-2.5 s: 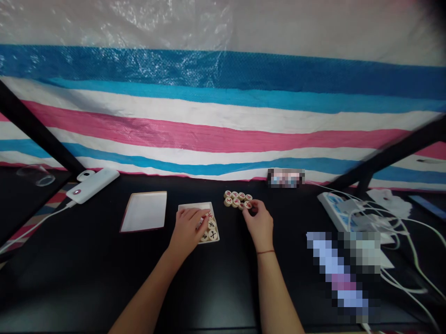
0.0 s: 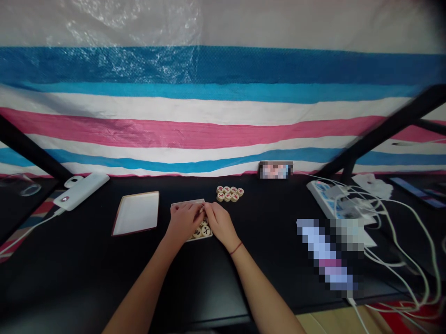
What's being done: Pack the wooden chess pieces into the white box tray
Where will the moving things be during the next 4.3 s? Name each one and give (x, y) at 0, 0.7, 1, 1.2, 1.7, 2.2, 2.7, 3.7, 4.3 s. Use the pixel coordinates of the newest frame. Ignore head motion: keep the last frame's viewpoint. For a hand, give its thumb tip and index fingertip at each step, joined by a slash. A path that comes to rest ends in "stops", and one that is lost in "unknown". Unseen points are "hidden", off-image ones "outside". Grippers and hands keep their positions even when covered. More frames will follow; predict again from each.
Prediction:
round wooden chess piece: hidden hidden (205, 207) (226, 196) (242, 201) (243, 200) (243, 200) hidden hidden
round wooden chess piece: hidden hidden (198, 205) (197, 204) (199, 205) (210, 217) (253, 226) (242, 199) (242, 197)
left hand: (202, 211)/(203, 209) (201, 210)/(201, 200) (200, 208)/(200, 200) (198, 206)/(198, 198) (200, 208)/(201, 198) (211, 222)/(212, 214) (160, 235)/(165, 226) (172, 209)/(176, 204) (171, 214)/(175, 210)
right hand: (207, 205)/(200, 209) (212, 205)/(203, 202) (202, 213)/(199, 203) (225, 200)/(225, 193) (242, 200)/(243, 196) (205, 221)/(203, 214) (250, 228)/(248, 221) (243, 203)/(242, 198) (242, 202)/(242, 199)

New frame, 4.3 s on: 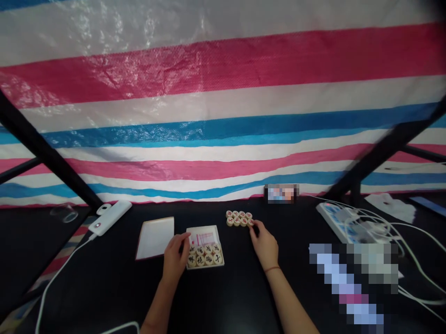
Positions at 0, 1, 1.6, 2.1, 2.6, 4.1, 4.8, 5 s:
round wooden chess piece: hidden hidden hidden hidden (210, 241) (230, 231) stops
left hand: (187, 239)/(190, 236) (191, 242)/(196, 239) (196, 252)/(197, 253) (195, 252)/(198, 254) (200, 245)/(203, 238) (191, 236)/(194, 234) (193, 237)/(196, 228) (193, 237)/(195, 228)
right hand: (251, 227)/(252, 224) (221, 235)/(216, 238) (217, 234)/(219, 247) (216, 235)/(219, 248) (214, 245)/(214, 234) (235, 230)/(235, 223) (232, 233)/(232, 228) (231, 232)/(231, 229)

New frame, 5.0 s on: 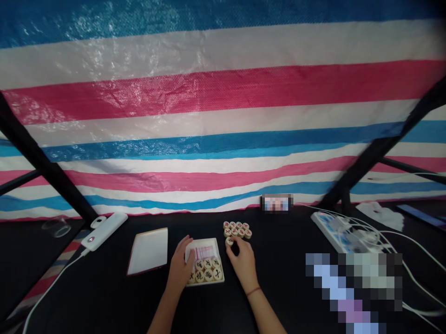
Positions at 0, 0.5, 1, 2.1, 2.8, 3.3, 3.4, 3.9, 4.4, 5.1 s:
round wooden chess piece: hidden hidden hidden hidden (215, 251) (237, 242) (237, 241) hidden hidden hidden
round wooden chess piece: hidden hidden hidden hidden (200, 250) (191, 247) (196, 250) (226, 243) (237, 240) (236, 240)
left hand: (191, 250)/(192, 240) (188, 248)/(192, 241) (190, 250)/(193, 244) (201, 263)/(201, 263) (201, 253)/(202, 247) (195, 249)/(193, 237) (200, 254)/(198, 241) (208, 261)/(210, 245) (202, 256)/(205, 248) (202, 256)/(205, 250)
right hand: (229, 243)/(229, 240) (230, 243)/(229, 240) (221, 251)/(215, 246) (218, 251)/(215, 258) (218, 255)/(217, 248) (238, 244)/(240, 239) (235, 244)/(236, 238) (228, 248)/(226, 242) (238, 244)/(238, 240) (238, 244)/(238, 241)

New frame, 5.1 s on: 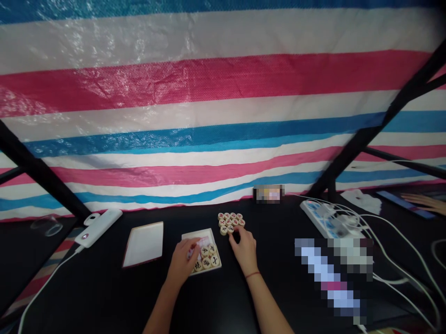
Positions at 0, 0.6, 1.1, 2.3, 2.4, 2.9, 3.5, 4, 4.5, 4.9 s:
round wooden chess piece: hidden hidden (211, 240) (238, 232) (238, 232) (238, 232) (238, 232) hidden hidden hidden
round wooden chess piece: hidden hidden hidden hidden hidden (198, 236) (203, 237) (239, 231) stops
left hand: (197, 246)/(200, 240) (204, 248)/(206, 251) (206, 243)/(210, 240) (198, 245)/(206, 242) (199, 245)/(206, 243) (196, 234)/(199, 230) (202, 238)/(203, 235) (202, 247)/(210, 241) (204, 253)/(209, 243) (207, 245)/(209, 237)
right hand: (232, 233)/(233, 230) (212, 241)/(208, 245) (214, 245)/(210, 237) (239, 236)/(239, 232) (238, 236)/(239, 231) (215, 244)/(211, 241) (202, 243)/(200, 234) (241, 235)/(240, 230) (239, 233)/(239, 230) (234, 234)/(235, 228)

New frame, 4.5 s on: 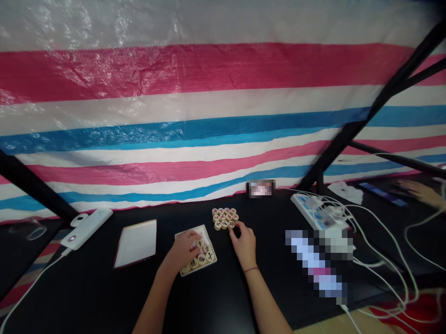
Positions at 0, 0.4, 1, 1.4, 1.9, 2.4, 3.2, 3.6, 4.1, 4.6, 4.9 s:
round wooden chess piece: hidden (195, 242) (235, 229) (240, 227) (240, 227) hidden hidden hidden hidden hidden hidden
round wooden chess piece: hidden hidden (206, 248) (206, 248) (211, 236) (235, 226) stops
round wooden chess piece: (186, 268) (186, 268) (186, 268) (186, 268) (186, 268) (186, 268) (186, 268) (186, 268) (186, 268) (183, 268) (186, 255)
left hand: (198, 249)/(204, 239) (200, 241)/(203, 233) (201, 244)/(207, 243) (201, 250)/(209, 244) (208, 241)/(209, 237) (203, 242)/(203, 229) (184, 238)/(187, 234) (185, 238)/(188, 236) (177, 236)/(179, 232) (176, 240)/(180, 233) (177, 240)/(180, 234)
right hand: (232, 228)/(232, 225) (228, 229)/(229, 223) (235, 234)/(234, 226) (240, 229)/(240, 223) (215, 242)/(215, 234) (234, 229)/(234, 223) (241, 231)/(240, 227) (239, 228)/(239, 228) (236, 230)/(235, 226) (184, 266)/(186, 267) (186, 254)/(184, 252)

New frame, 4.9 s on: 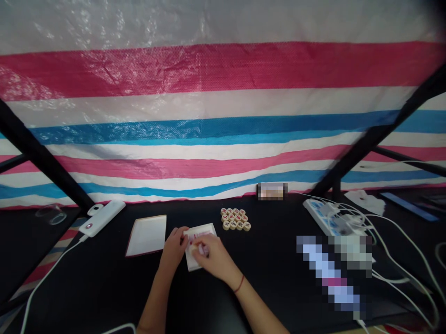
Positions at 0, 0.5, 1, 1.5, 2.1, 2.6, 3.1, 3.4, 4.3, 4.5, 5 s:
round wooden chess piece: (196, 250) (231, 236) (230, 235) stops
round wooden chess piece: (202, 260) (202, 260) (202, 260) (202, 260) (202, 260) (201, 261) (201, 262) (201, 261) (239, 236) (239, 236) (236, 232)
right hand: (196, 249)/(194, 248) (234, 231)/(233, 233) (233, 232)/(232, 230) (231, 237)/(229, 230) (230, 235)/(230, 235) (205, 257)/(200, 255) (201, 265)/(201, 262) (201, 270)/(199, 265) (241, 233)/(240, 231) (239, 238)/(239, 232) (237, 235)/(237, 234)

